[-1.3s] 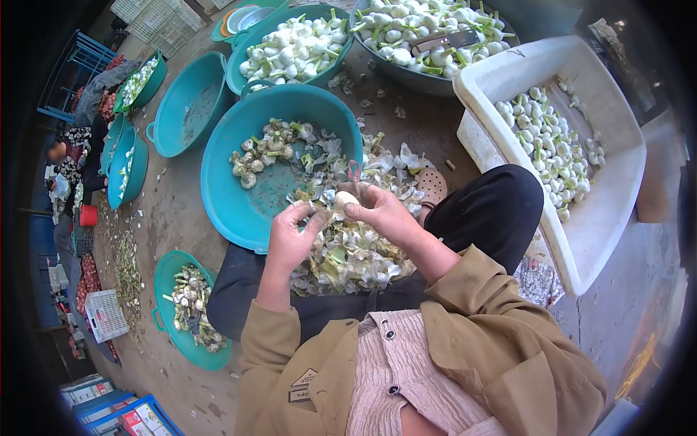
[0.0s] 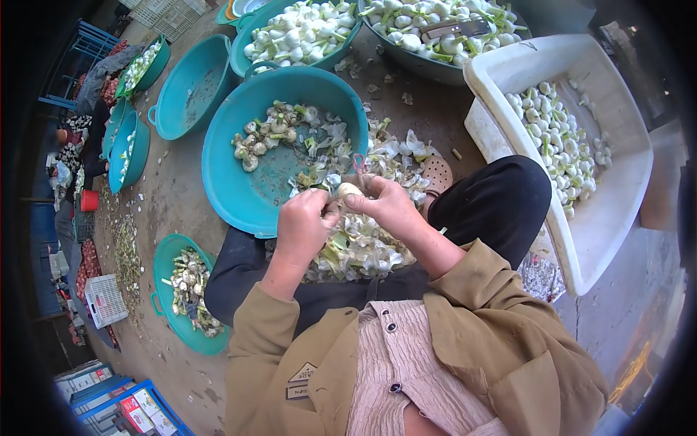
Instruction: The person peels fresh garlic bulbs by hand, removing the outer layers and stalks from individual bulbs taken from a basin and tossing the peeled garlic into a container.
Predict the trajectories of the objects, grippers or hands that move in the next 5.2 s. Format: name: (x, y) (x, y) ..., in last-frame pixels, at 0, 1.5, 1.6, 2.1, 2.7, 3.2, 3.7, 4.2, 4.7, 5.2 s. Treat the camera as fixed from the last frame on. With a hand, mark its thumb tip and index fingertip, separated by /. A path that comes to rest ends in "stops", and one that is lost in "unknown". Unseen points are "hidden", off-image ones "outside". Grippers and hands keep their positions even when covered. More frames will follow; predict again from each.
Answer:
small knife with red loop handle: (359, 170) (346, 163) (365, 145) (372, 146) (365, 142) (356, 148) (346, 154) (337, 160) (361, 140) (357, 148)
garlic bulb with pale stalk: (347, 194) (346, 197) (358, 177) (361, 172) (354, 183) (355, 190) (374, 164) (352, 203) (357, 178) (355, 173)
left hand: (333, 210)/(327, 204) (333, 207)/(325, 196) (353, 220)/(350, 208) (356, 205)/(344, 189) (344, 204)/(337, 196) (329, 197)/(326, 197) (355, 248)/(347, 237) (334, 206)/(333, 204) (331, 198)/(329, 191) (348, 220)/(345, 211)
right hand: (346, 198)/(346, 182) (346, 176)/(337, 172) (366, 155)/(356, 159) (384, 152)/(360, 158) (367, 158)/(352, 151) (368, 157)/(348, 161) (385, 137)/(365, 148) (352, 163)/(346, 173) (366, 145)/(362, 153) (367, 148)/(356, 156)

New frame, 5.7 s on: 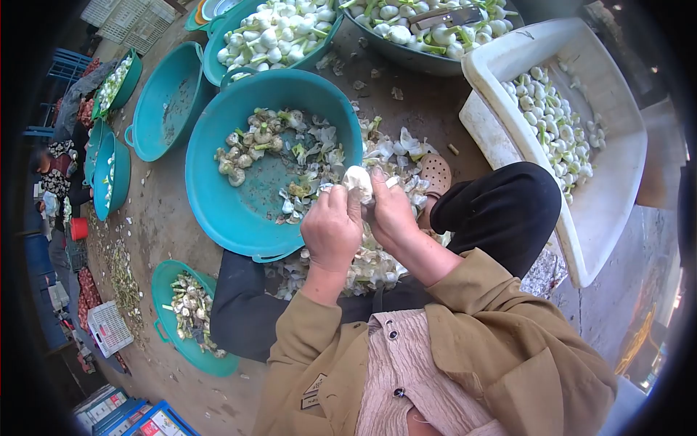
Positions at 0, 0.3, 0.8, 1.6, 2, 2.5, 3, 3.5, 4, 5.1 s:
small knife with red loop handle: (353, 160) (351, 156) (346, 150) (341, 181) (342, 177) (373, 148) (365, 160) (357, 175) hidden (362, 162)
garlic bulb with pale stalk: (357, 183) (413, 154) hidden hidden hidden hidden hidden hidden hidden hidden
garlic bulb with green stalk: hidden hidden hidden hidden (310, 140) (356, 185) (359, 202) (337, 223) (345, 183) (342, 213)
left hand: (362, 195)/(342, 200) (298, 183)/(299, 186) (268, 142)/(268, 148) (287, 164)/(282, 167) (318, 141)/(299, 138) (370, 197)/(357, 171) (362, 228)/(324, 169) (303, 216)/(308, 208) (332, 248)/(313, 221) (322, 242)/(311, 231)
right hand: (379, 166)/(361, 174) (421, 148)/(407, 139) (373, 150)/(360, 148) (355, 183)/(350, 178) (355, 169)/(353, 166) (368, 165)/(361, 159) (386, 176)/(346, 185) (345, 245)/(340, 198) (370, 172)/(347, 176) (345, 203)/(349, 186)

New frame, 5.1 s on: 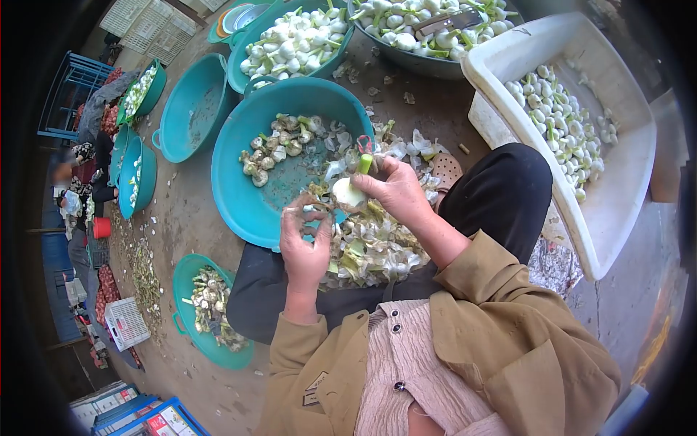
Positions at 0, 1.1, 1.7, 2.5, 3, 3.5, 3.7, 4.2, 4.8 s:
small knife with red loop handle: (365, 147) hidden hidden (339, 171) (314, 188) (328, 184) (317, 195) (316, 204) (324, 200)
garlic bulb with green stalk: (348, 192) (332, 201) (335, 204) (325, 210) (308, 209) (316, 216) (299, 225) (307, 208) (304, 211)
left hand: (330, 219)/(321, 209) (310, 201)/(313, 184) (306, 203)/(317, 194) (293, 211)/(288, 207) (307, 224)/(295, 213) (309, 224)/(302, 219) (278, 218)/(272, 216) (307, 223)/(298, 226) (292, 207)/(291, 206)
right hand: (350, 182)/(355, 169) (343, 194)/(332, 188) (351, 179)/(326, 197) (337, 199)/(337, 191) (324, 219)/(318, 206) (324, 220)/(327, 204) (324, 227)/(313, 207) (327, 219)/(317, 209) (333, 210)/(326, 203)

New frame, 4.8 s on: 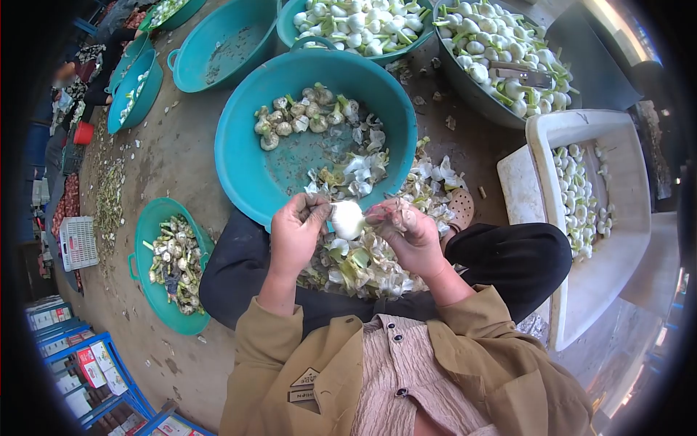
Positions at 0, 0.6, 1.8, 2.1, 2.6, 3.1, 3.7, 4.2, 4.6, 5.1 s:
small knife with red loop handle: (376, 216) hidden (445, 172) (441, 173) (434, 175) (401, 184) (404, 183) (390, 187) (389, 171) (413, 196)
garlic bulb with green stalk: (347, 219) (542, 153) hidden hidden hidden hidden hidden hidden hidden hidden
garlic bulb with green stalk: hidden hidden (411, 202) (415, 196) (406, 198) (373, 185) (356, 178) (345, 174) (338, 171) (389, 231)
left hand: (328, 205)/(325, 202) (365, 153)/(372, 156) (396, 175)/(404, 170) (384, 177)/(394, 163) (383, 185)/(388, 174) (356, 171)/(372, 167) (304, 190)/(298, 183) (300, 197)/(292, 177) (327, 173)/(334, 177) (381, 208)/(379, 230)
right hand: (380, 230)/(379, 221) (525, 177)/(511, 158) (428, 182)/(423, 175) (451, 186)/(432, 180) (412, 210)/(408, 189) (401, 208)/(398, 188) (411, 186)/(399, 189) (388, 194)/(380, 194) (371, 202)/(374, 182) (399, 228)/(409, 215)

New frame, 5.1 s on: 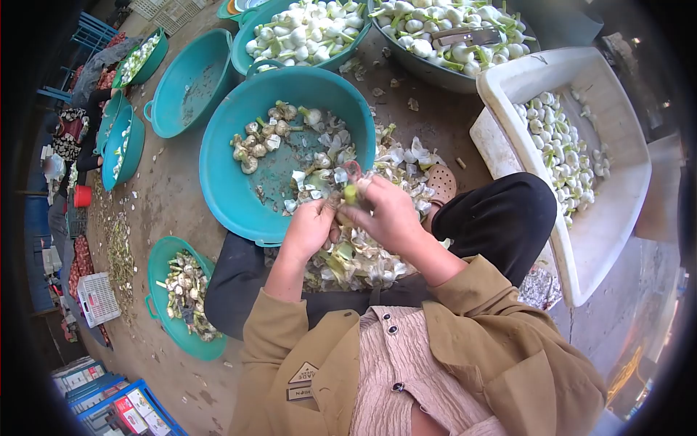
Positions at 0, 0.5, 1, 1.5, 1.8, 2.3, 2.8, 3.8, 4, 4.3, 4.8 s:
small knife with red loop handle: (354, 174) (358, 178) (362, 181) (350, 185) (355, 179) (340, 190) (340, 189) (343, 214) (345, 227) (355, 205) (456, 113)
garlic bulb with green stalk: (344, 214) (355, 215) (340, 201) (328, 202) (326, 202) (318, 214) (314, 214) (330, 211) (337, 215) (337, 215) (555, 102)
left hand: (334, 194)/(340, 215) (341, 234)/(335, 226) (335, 220)/(325, 225) (318, 210)/(308, 211) (291, 215)/(285, 209) (282, 219)/(278, 220) (280, 217)/(278, 217) (302, 221)/(298, 220) (317, 222)/(314, 220) (313, 215)/(318, 206) (294, 180)/(293, 175)
right hand: (348, 207)/(356, 193) (351, 192)/(362, 191) (337, 207)/(356, 193) (334, 212)/(345, 196) (336, 211)/(345, 194) (331, 222)/(334, 210) (330, 224)/(332, 212) (348, 228)/(344, 225) (353, 235)/(347, 231) (362, 224)/(356, 213) (477, 133)/(458, 117)

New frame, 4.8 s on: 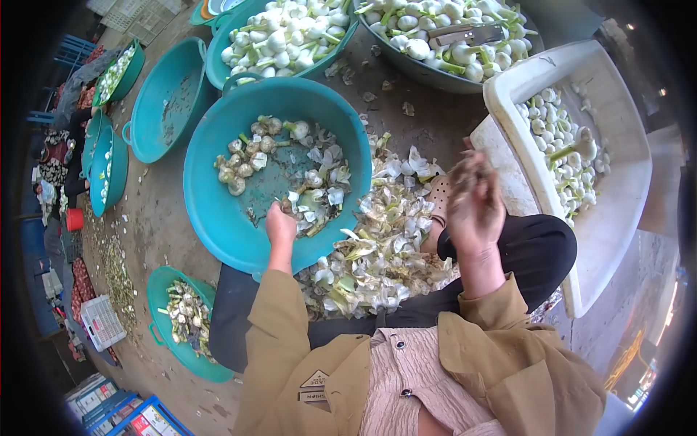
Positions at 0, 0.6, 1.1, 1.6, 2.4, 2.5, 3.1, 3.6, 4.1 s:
small knife with red loop handle: (469, 149) (400, 190) (414, 197) (420, 209) (398, 211) (392, 207) (421, 178) (399, 193) hidden
garlic bulb with green stalk: (314, 178) (322, 188) (392, 237) (391, 254) (368, 244) (367, 235) (382, 212) (371, 238) (379, 217)
left hand: (286, 208)/(283, 202) (324, 189)/(317, 182) (403, 245)/(378, 216) (398, 265)/(365, 224) (326, 234)/(335, 230) (326, 229)/(337, 226) (334, 281)/(323, 261) (352, 263)/(346, 252) (339, 258)/(330, 230)
right hand: (493, 175)/(472, 153) (396, 188)/(388, 184) (408, 207)/(394, 196) (403, 217)/(394, 203) (369, 269)/(369, 223) (369, 254)/(371, 215) (403, 194)/(401, 184) (382, 212)/(386, 205) (400, 186)/(389, 202)

